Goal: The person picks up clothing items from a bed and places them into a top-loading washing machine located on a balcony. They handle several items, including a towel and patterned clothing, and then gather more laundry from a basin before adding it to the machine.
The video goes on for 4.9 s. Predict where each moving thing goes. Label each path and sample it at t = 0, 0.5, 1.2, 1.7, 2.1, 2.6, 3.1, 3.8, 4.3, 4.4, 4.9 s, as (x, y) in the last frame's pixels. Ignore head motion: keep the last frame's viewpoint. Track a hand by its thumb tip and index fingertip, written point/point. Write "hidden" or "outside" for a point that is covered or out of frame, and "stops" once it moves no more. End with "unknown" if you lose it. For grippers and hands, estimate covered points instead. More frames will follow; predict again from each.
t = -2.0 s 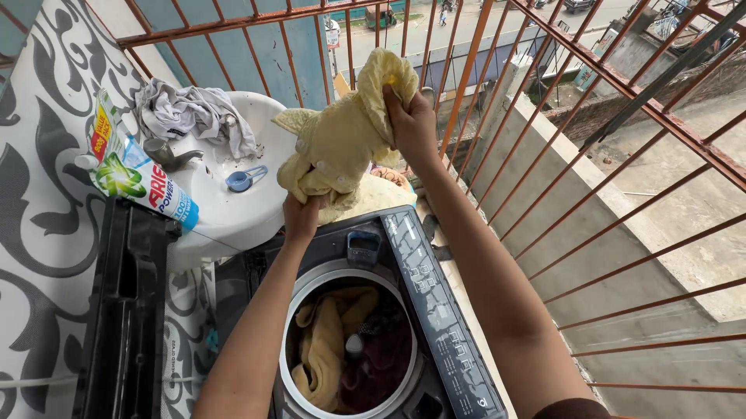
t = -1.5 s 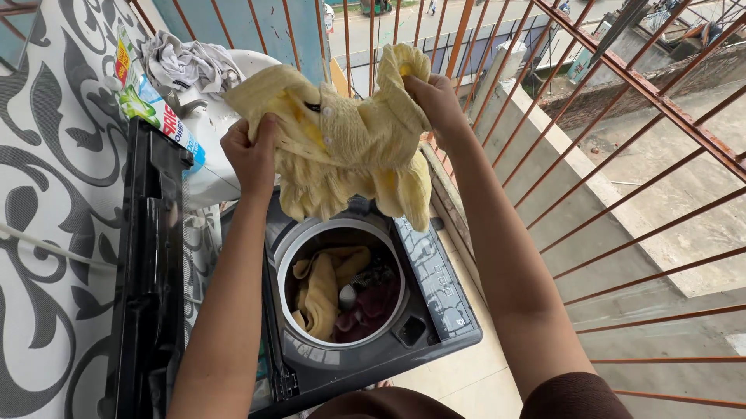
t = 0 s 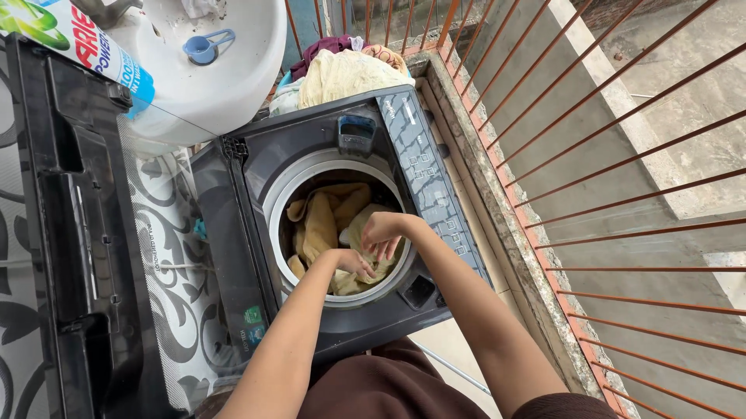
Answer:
cream cloth with patterned trim: (347, 77) (347, 77) (347, 77) (347, 77) (347, 77) (352, 74) (357, 20) (333, 100) (358, 210) (358, 218) (359, 193)
left hand: (364, 272)/(373, 271) (335, 136)/(336, 136) (306, 115)/(306, 109) (314, 104)/(325, 95) (324, 107)/(332, 101) (331, 79)/(332, 77) (329, 56)/(326, 51) (353, 155)/(327, 104) (338, 259)/(329, 234) (334, 262)/(326, 245) (333, 238)/(321, 223)
right hand: (368, 247)/(365, 248) (370, 140)/(364, 136) (345, 90)/(350, 91) (360, 93)/(350, 90) (361, 99)/(352, 97) (356, 95)/(357, 68) (365, 42)/(372, 27) (359, 102)/(354, 79) (361, 222)/(357, 214) (363, 227)/(358, 220) (372, 208)/(375, 191)

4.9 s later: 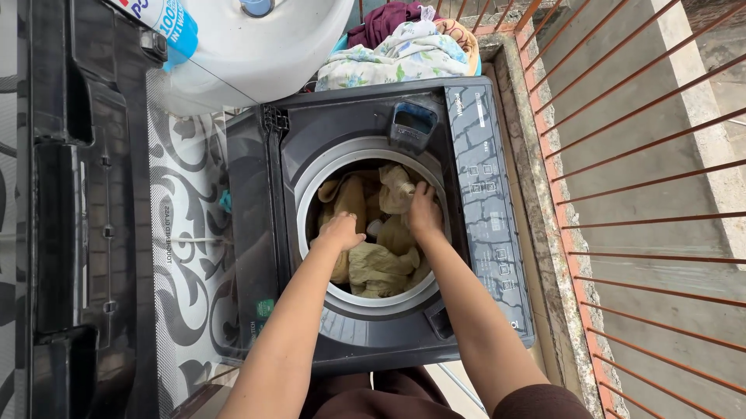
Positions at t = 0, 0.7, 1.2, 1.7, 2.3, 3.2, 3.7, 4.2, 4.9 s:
white sheet with blue flowers: (394, 61) (394, 61) (394, 61) (394, 61) (403, 50) (422, 5) outside outside (584, 82)
left hand: (362, 238)/(353, 218) (380, 115)/(375, 88) (387, 71)/(379, 79) (377, 77)/(379, 65) (364, 70)/(368, 63) (416, 42)/outside outside outside outside
right hand: (410, 212)/(418, 194) (418, 108)/(436, 77) (420, 73)/(426, 78) (424, 80)/(419, 75) (417, 88)/(407, 85) outside outside outside outside

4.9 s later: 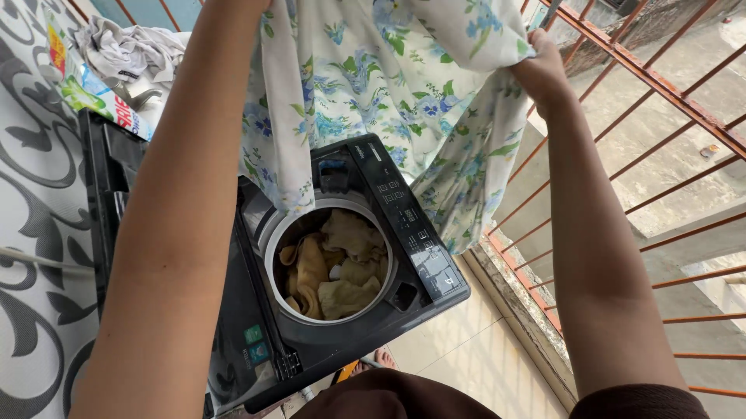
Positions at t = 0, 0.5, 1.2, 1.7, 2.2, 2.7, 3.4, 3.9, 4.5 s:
white sheet with blue flowers: (385, 99) (349, 154) (357, 220) (361, 228) (363, 224) (358, 207) (367, 202) (342, 195) (341, 201)
left hand: (324, 27)/(298, 0) (341, 196)/(322, 111) (336, 296)/(331, 288) (308, 304)/(303, 271) (357, 290)/(355, 278) (298, 262)/(283, 246) (352, 233)/(332, 213) (292, 236)/(280, 234) (254, 244)/(259, 243)
right hand: (497, 50)/(510, 42) (369, 116)/(360, 110) (387, 255)/(368, 238) (368, 209)/(380, 184) (382, 205)/(391, 208) (309, 212)/(316, 174) (326, 227)/(332, 226) (383, 207)/(379, 196) (362, 230)/(352, 194)

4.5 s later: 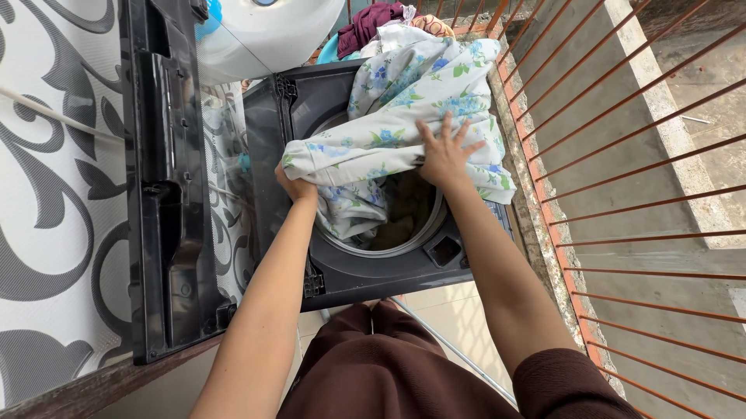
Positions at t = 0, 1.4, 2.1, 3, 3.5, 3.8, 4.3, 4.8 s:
white sheet with blue flowers: (402, 128) (393, 150) (410, 199) (410, 202) (417, 194) (384, 204) (380, 206) (375, 197)
left hand: (299, 152)/(303, 152) (314, 149)/(298, 138) (329, 155)/(317, 151) (343, 134)/(342, 125) (358, 187)/(347, 161) (344, 185)/(343, 161) (358, 206)/(360, 187) (340, 203)/(330, 201)
right hand: (420, 170)/(420, 124) (364, 173)/(368, 177) (439, 188)/(439, 184) (370, 199)/(368, 174) (377, 175)/(376, 155) (398, 188)/(395, 177) (386, 205)/(385, 198) (366, 191)/(371, 190)

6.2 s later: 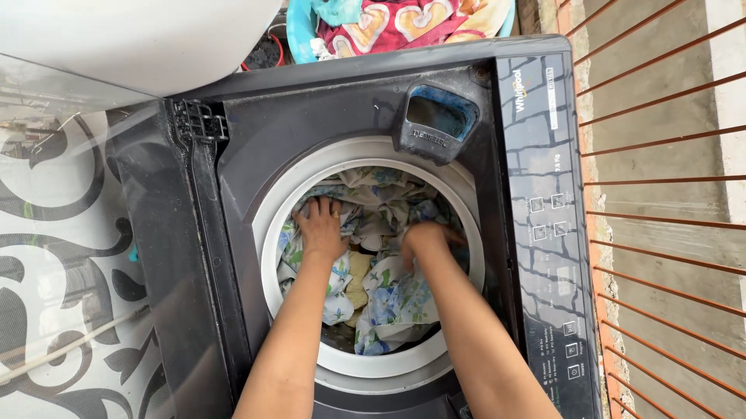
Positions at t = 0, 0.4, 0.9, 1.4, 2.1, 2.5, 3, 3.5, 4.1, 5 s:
left hand: (347, 240)/(334, 202) (353, 244)/(325, 214) (346, 206)/(354, 174) (365, 270)/(367, 259) outside outside outside outside outside outside
right hand: (414, 272)/(419, 247) (356, 315)/(385, 269) (366, 291)/(381, 275) (416, 273)/(423, 290) outside outside outside outside outside outside

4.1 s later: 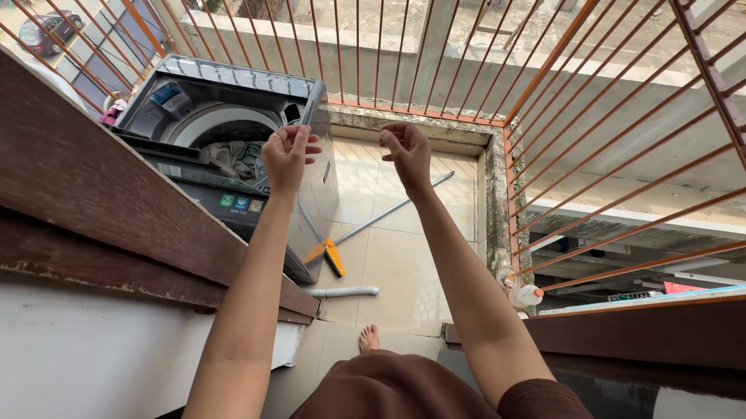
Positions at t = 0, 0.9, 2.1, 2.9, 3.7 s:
left hand: (302, 128)/(308, 130) (225, 337)/(256, 329) outside outside outside
right hand: (388, 132)/(385, 130) (380, 339)/(379, 323) outside outside outside

